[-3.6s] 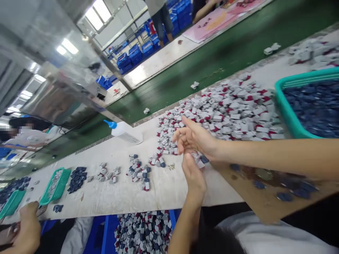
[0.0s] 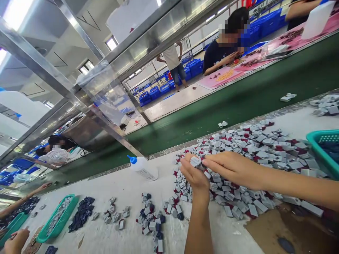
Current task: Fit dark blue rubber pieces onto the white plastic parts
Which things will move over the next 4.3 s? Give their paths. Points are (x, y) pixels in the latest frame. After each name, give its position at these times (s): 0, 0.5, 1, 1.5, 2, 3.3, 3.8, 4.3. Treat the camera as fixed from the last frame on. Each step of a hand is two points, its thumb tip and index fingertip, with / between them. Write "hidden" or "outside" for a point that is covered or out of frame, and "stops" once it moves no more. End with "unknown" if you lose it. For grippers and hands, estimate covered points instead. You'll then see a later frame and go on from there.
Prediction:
white plastic part: (195, 162) (201, 161) (204, 159) (215, 170) (202, 160) hidden hidden hidden
white plastic part: hidden hidden hidden hidden hidden hidden (155, 177) (145, 172)
white plastic part: (288, 97) (288, 97) (288, 97) (288, 97) (288, 97) (288, 97) (288, 97) (168, 142)
left hand: (175, 160)/(187, 155) (172, 168)/(190, 164) (191, 153)/(207, 162) (201, 165)/(219, 157) (187, 148)/(206, 157) unknown
right hand: (200, 163)/(217, 171) (204, 160)/(217, 172) (214, 127)/(202, 149) (202, 134)/(201, 165) (195, 132)/(191, 158) (200, 153)/(198, 149) (173, 138)/(178, 142) (169, 146)/(171, 142)

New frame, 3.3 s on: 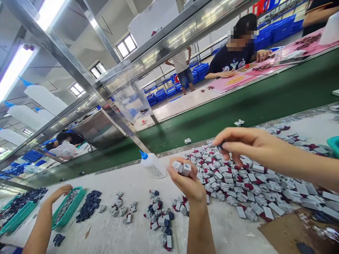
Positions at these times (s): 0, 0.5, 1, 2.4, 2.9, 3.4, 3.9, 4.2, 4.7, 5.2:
white plastic part: hidden (165, 172) (158, 166) (158, 166) (183, 158) (204, 161) (208, 160) (209, 161) (205, 161) (205, 165)
dark blue rubber piece: (220, 146) hidden hidden hidden hidden (220, 155) (215, 156) (214, 154) (209, 154) (218, 148)
white plastic part: (188, 141) (188, 141) (180, 141) hidden hidden hidden hidden hidden hidden hidden
right hand: (220, 145)/(217, 143) (185, 135)/(189, 140) (178, 145)/(180, 142) unknown

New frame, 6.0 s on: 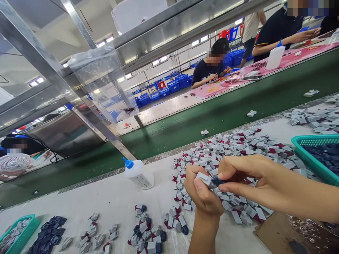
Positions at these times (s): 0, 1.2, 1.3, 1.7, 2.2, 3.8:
white plastic part: (204, 180) (223, 178) (226, 181) (233, 184) (252, 196) (182, 167)
dark blue rubber piece: (218, 180) (237, 186) (240, 189) (246, 193) (271, 204) (185, 163)
left hand: (194, 176)/(208, 180) (210, 170)/(226, 174) (215, 174)/(229, 177) (222, 177)/(235, 180) (228, 169)/(245, 190) (173, 160)/(181, 158)
right hand: (216, 183)/(225, 185) (189, 139)/(191, 173) (191, 139)/(200, 179) (202, 143)/(214, 173) (220, 137)/(214, 177) (162, 144)/(164, 139)

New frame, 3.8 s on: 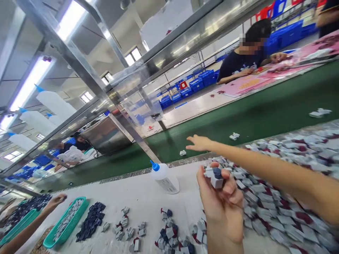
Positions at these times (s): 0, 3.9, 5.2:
white plastic part: (183, 152) outside outside
left hand: (203, 167)/(212, 167) outside unknown

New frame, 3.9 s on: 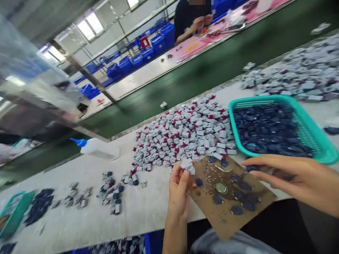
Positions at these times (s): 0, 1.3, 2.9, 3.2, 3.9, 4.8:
white plastic part: (188, 167) (206, 192) hidden hidden hidden hidden
white plastic part: (164, 105) (164, 105) (134, 123) (144, 155) (189, 180) (187, 183)
left hand: (192, 168)/(189, 163) (206, 199)/(197, 186) unknown

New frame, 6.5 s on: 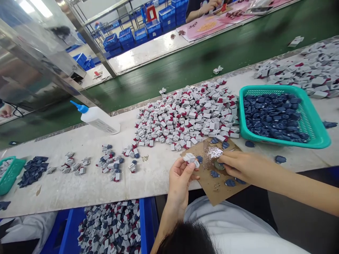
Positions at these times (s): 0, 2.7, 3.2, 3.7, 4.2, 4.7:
white plastic part: (191, 160) (155, 169) hidden hidden hidden hidden
white plastic part: (218, 70) (218, 70) (197, 96) (180, 119) (166, 138) (187, 161)
dark blue rubber piece: hidden hidden hidden hidden (273, 120) (268, 143)
left hand: (198, 162)/(193, 158) (159, 174)/(156, 166) (129, 98)/(127, 95) unknown

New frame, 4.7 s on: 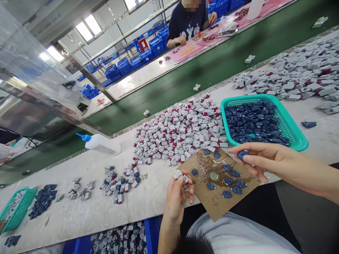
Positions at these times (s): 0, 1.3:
white plastic part: (181, 177) (180, 185)
left hand: (185, 174)/(186, 174) (190, 186)/(184, 179)
right hand: (237, 153)/(226, 152) (214, 177)/(218, 179)

